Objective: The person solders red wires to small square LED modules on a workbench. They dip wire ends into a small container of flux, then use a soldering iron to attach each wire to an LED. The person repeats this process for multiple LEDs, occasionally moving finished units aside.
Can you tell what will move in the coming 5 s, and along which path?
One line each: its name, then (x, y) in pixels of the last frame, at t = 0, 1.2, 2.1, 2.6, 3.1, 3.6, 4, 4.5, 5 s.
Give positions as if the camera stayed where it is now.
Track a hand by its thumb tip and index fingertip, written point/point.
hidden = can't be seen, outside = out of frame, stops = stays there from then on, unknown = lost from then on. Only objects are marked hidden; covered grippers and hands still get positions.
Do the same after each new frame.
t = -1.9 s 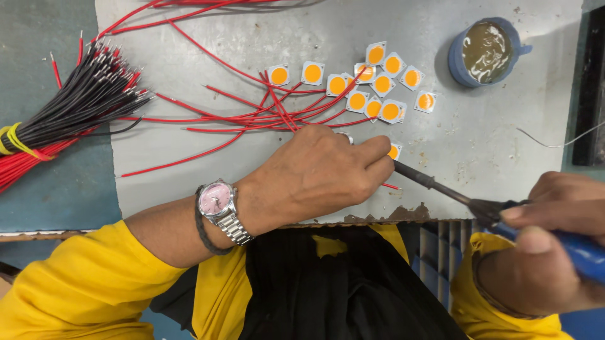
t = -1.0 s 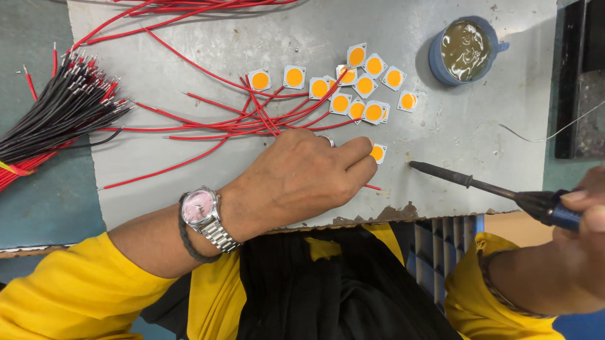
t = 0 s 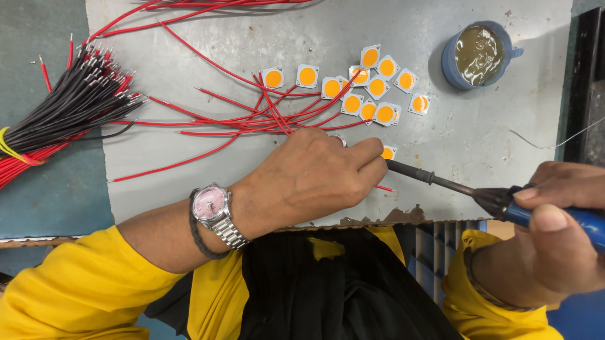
blue-handled soldering iron: (492, 200) (430, 69) (443, 87) (445, 92) (495, 93) (550, 195) (516, 188) (515, 198) (520, 195)
square LED module: (388, 154) (281, 85) (351, 37) stops
square LED module: hidden (384, 113) (396, 143) (406, 148) stops
single red wire: hidden hidden (313, 143) (318, 138) (323, 130) (320, 134) stops
left hand: (354, 168)/(348, 171) (257, 103)/(257, 84) (348, 155)/(350, 145) (377, 165)/(377, 151) (375, 158)/(378, 145) (371, 159)/(369, 149) stops
right hand: (546, 215)/(543, 203) (417, 130)/(426, 106) (397, 155)/(436, 125) (413, 157)/(439, 131) (469, 150)/(506, 123) (604, 219)/(603, 179) (577, 209)/(569, 180) (578, 217)/(562, 202) (590, 212)/(562, 199)

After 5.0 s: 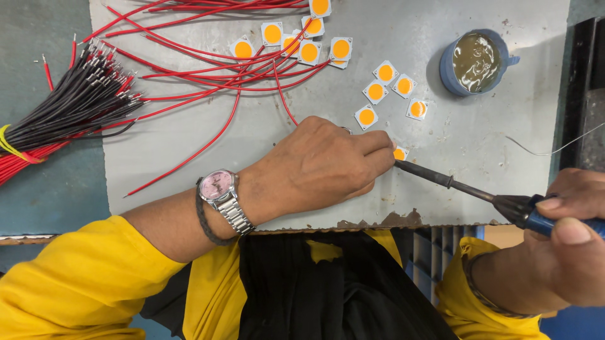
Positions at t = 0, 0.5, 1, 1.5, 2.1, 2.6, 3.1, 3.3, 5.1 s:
blue-handled soldering iron: (510, 207) (517, 214) (550, 161) (527, 145) (520, 158) (518, 167) (527, 169) (538, 179) hidden
square LED module: (341, 49) (341, 49) (341, 49) (341, 49) (437, 80) hidden hidden hidden hidden
square LED module: (399, 155) (399, 155) (421, 103) hidden hidden hidden hidden hidden hidden
single red wire: (315, 144) (314, 144) (320, 126) hidden hidden hidden hidden hidden hidden
bunch of LED modules with red wires: (246, 70) (246, 70) (246, 70) (246, 70) (334, 97) hidden hidden hidden hidden
left hand: (366, 165)/(362, 160) (367, 165)/(361, 159) (359, 148)/(358, 141) (302, 81)/(260, 64) (306, 124)/(305, 116) unknown
right hand: (578, 226)/(552, 212) (600, 233)/(564, 217) (603, 209)/(557, 191) (574, 193)/(538, 188) (565, 200)/(527, 193) (570, 221)/(529, 197) (577, 223)/(542, 196) (589, 228)/(558, 202) unknown

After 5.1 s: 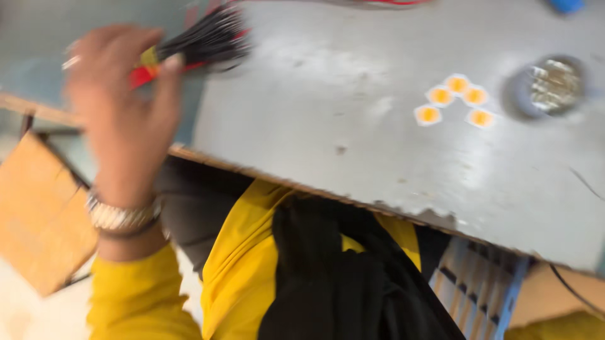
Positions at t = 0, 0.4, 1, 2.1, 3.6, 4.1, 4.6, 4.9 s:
banded bundle of black and red wires: (156, 59) (146, 41) (248, 183) (289, 187) (279, 183) stops
left hand: (167, 83)/(158, 56) (200, 63)/(172, 24) (246, 140)/(263, 136) (292, 184)/(309, 167) (302, 167)/(303, 162) (297, 166)/(299, 163) (301, 170)/(302, 163) (302, 169)/(301, 159)

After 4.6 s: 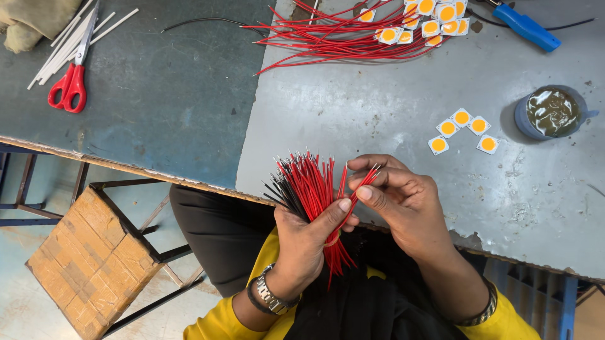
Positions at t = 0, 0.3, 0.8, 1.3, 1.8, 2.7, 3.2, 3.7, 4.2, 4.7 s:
banded bundle of black and red wires: (321, 217) (322, 217) (326, 216) (327, 215) (310, 222) (336, 222) (297, 237) (183, 151) stops
small bunch of red wires: (354, 198) (354, 197) (357, 196) (357, 197) (335, 227) (357, 227) (538, 175) (366, 234) (377, 236) (379, 231)
left hand: (343, 201)/(343, 195) (343, 200)/(342, 191) (354, 199)/(349, 181) (355, 198)/(352, 182) (328, 205)/(331, 196) (352, 199)/(346, 187) (317, 226)/(310, 191) (375, 234)/(376, 214) (399, 232)/(401, 221) (399, 228)/(403, 216)
right hand: (361, 191)/(356, 190) (363, 188)/(356, 187) (364, 189)/(359, 190) (357, 192)/(358, 195) (344, 222)/(345, 213) (378, 221)/(367, 203) (566, 169)/(552, 174) (404, 218)/(392, 205) (414, 219)/(438, 175) (409, 219)/(423, 183)

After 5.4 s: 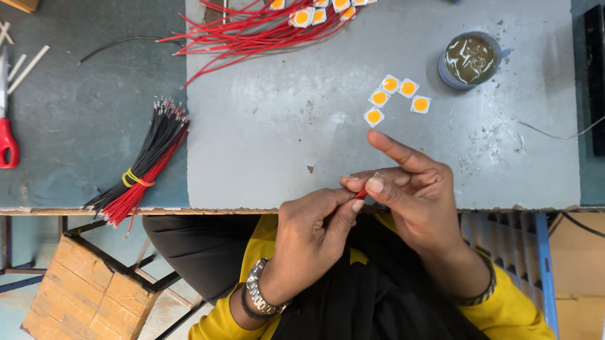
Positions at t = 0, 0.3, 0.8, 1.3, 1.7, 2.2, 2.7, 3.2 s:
small bunch of red wires: (338, 208) (274, 214) (275, 209) (291, 201) (316, 195) (311, 201) stops
blue-handled wire cutters: hidden hidden hidden (449, 202) (369, 201) (367, 207) (377, 211) (375, 210)
left hand: (359, 201)/(357, 195) (302, 203)/(302, 200) (300, 194)/(301, 197) (318, 193)/(317, 194) (346, 190)/(340, 190) (344, 197)/(338, 198) stops
right hand: (375, 185)/(373, 140) (481, 60)/(510, 10) (446, 61)/(474, 16) (486, 204)/(454, 178) (411, 230)/(383, 210) (401, 235)/(381, 213) (401, 239)/(386, 216) (399, 240)/(385, 216)

